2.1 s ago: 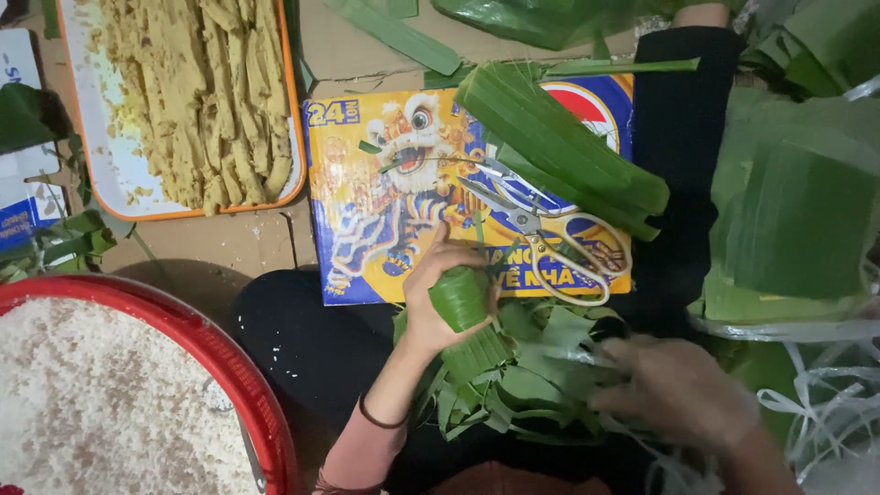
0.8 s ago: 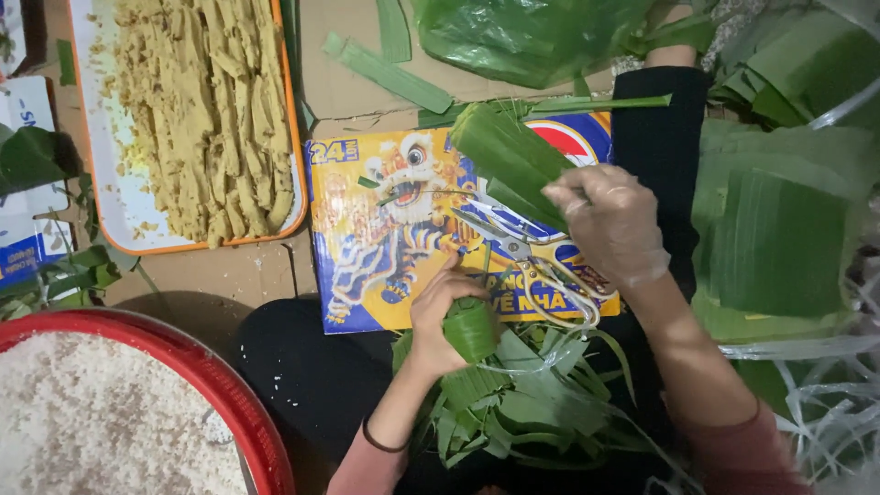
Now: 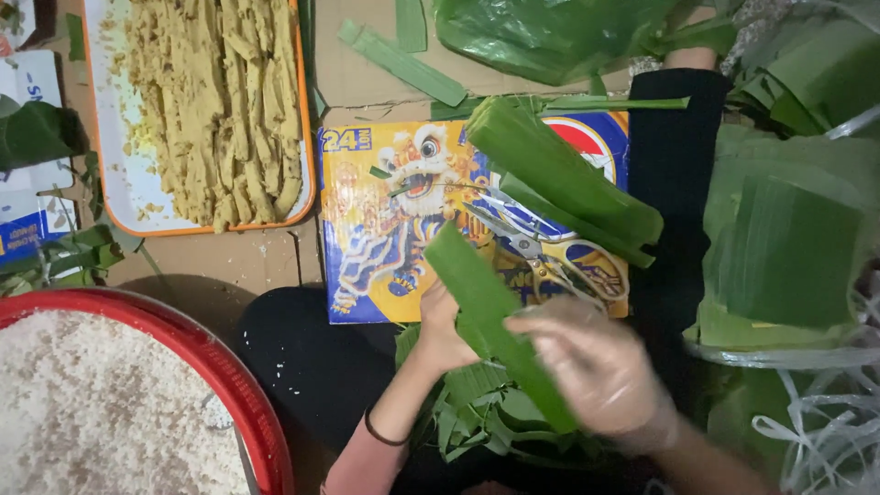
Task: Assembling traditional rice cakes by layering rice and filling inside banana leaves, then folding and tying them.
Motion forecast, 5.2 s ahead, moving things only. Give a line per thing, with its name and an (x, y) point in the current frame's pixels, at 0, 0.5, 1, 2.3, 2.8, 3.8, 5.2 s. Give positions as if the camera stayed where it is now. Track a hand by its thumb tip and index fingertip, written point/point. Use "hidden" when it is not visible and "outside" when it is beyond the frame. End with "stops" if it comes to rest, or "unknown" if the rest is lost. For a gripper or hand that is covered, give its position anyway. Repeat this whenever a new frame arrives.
banana-leaf wrapped rice cake: (472, 334) (477, 340) (481, 336) (481, 329) (497, 336) (491, 331) (493, 330)
white plastic tying string: hidden hidden hidden (516, 358) (656, 434) (566, 372) (541, 306)
left hand: (506, 323)/(495, 283) (504, 328)/(483, 284) (506, 336)/(488, 269) (517, 346)/(499, 299) (522, 327)/(503, 299) (527, 341)/(508, 297) (519, 337)/(508, 272)
right hand: (541, 337)/(522, 323) (506, 367)/(493, 331) (504, 365)/(490, 308) (529, 351)/(533, 286) (519, 367)/(500, 300) (592, 332)/(588, 319) (580, 294)/(568, 279)

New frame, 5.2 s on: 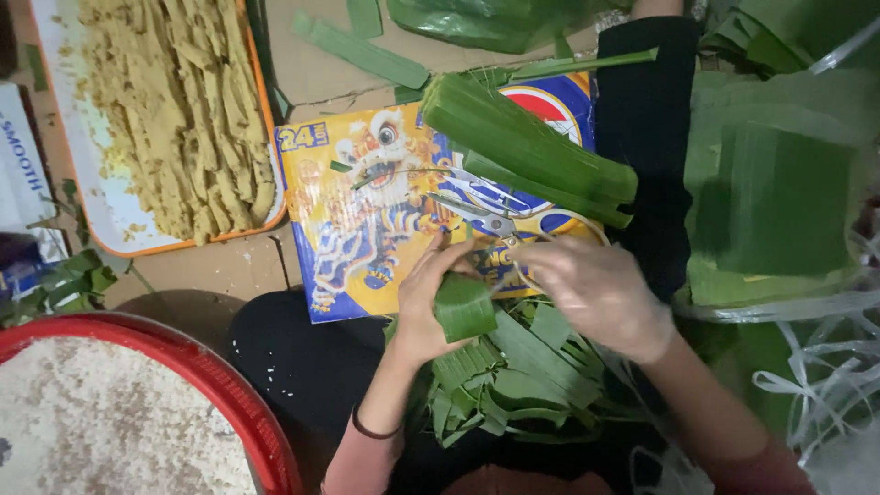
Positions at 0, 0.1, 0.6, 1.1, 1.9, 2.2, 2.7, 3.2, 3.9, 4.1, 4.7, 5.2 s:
banana-leaf wrapped rice cake: (463, 308) (466, 308) (524, 290) (490, 290) (471, 286) (465, 275) (429, 270) (451, 286) (442, 292) (429, 314) (433, 302) (446, 293)
banana leaf strip: (463, 305) (467, 307) (527, 287) (492, 287) (471, 283) (465, 272) (430, 267) (451, 283) (440, 287) hidden hidden hidden
white plastic tying string: (506, 279) (456, 295) (525, 347) (477, 295) (507, 290) (484, 299) (495, 244) (477, 255) (449, 328) (433, 307) (440, 282) (478, 359)
left hand: (491, 312)/(472, 248) (494, 323)/(467, 239) (522, 287)/(505, 260) (490, 290)/(492, 257) (513, 285)/(471, 252) (493, 274)/(457, 250) (467, 269)/(433, 243) (488, 277)/(449, 255) (462, 309)/(424, 251) (439, 334)/(391, 241) (436, 312)/(432, 296) (468, 342)/(446, 298)
right hand: (545, 262)/(531, 248) (518, 270)/(485, 245) (545, 452)/(542, 432) (532, 268)/(513, 259) (510, 338)/(504, 306) (497, 308)/(505, 284) (560, 312)/(570, 261) (507, 254)/(489, 211) (446, 345)/(444, 344) (442, 341)/(431, 338) (442, 303)/(454, 294) (443, 324)/(439, 325)

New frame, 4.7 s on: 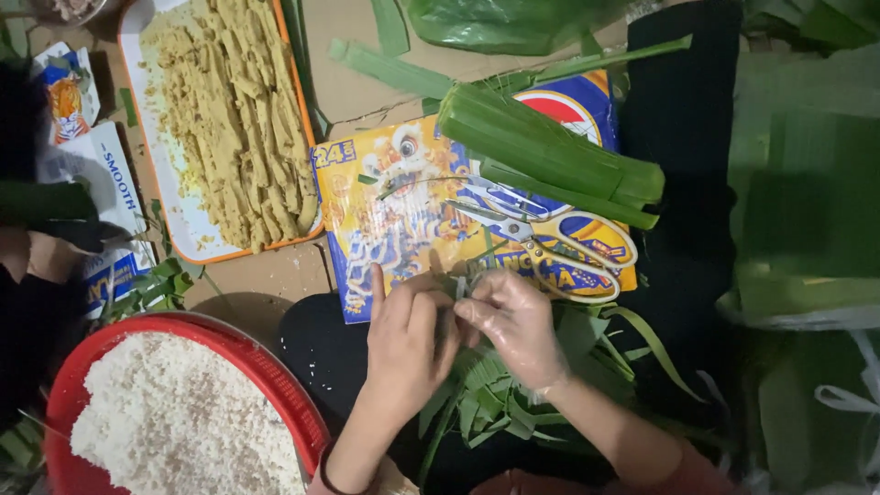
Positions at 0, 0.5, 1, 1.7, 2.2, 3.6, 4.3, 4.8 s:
banana-leaf wrapped rice cake: (451, 309) (460, 300) (453, 298) (444, 300) (447, 301) (455, 293) stops
white plastic tying string: (461, 290) (497, 365) (461, 357) (457, 300) (462, 303) (479, 284) (497, 269) (464, 285)
left hand: (455, 319)/(449, 304) (479, 347)/(462, 306) (438, 293)/(445, 292) (447, 300)/(459, 292) (451, 311)/(453, 306) (458, 318)/(453, 301) stops
right hand: (466, 311)/(477, 302) (469, 331)/(464, 332) (475, 369)/(464, 378) (451, 316)/(450, 305) (473, 295)/(459, 290) (479, 313)/(473, 270) (472, 306)/(471, 303) (476, 319)/(475, 306)

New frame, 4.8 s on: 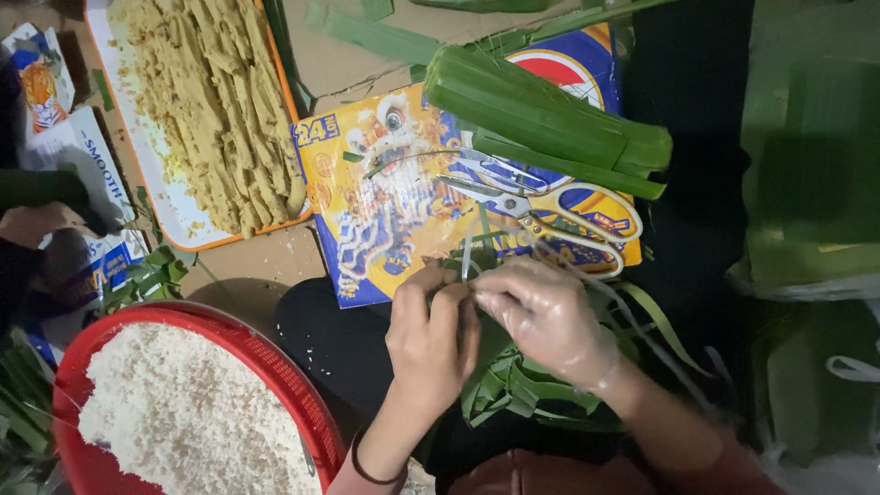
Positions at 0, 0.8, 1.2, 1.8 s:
white plastic tying string: (467, 268) (474, 301) (489, 295) (489, 297)
left hand: (469, 301)/(462, 284) (467, 305)/(468, 304) (447, 300)/(454, 283) (469, 298)/(470, 292)
right hand: (482, 303)/(479, 290) (488, 299)/(475, 301) (503, 241)/(494, 232) (523, 297)/(506, 286)

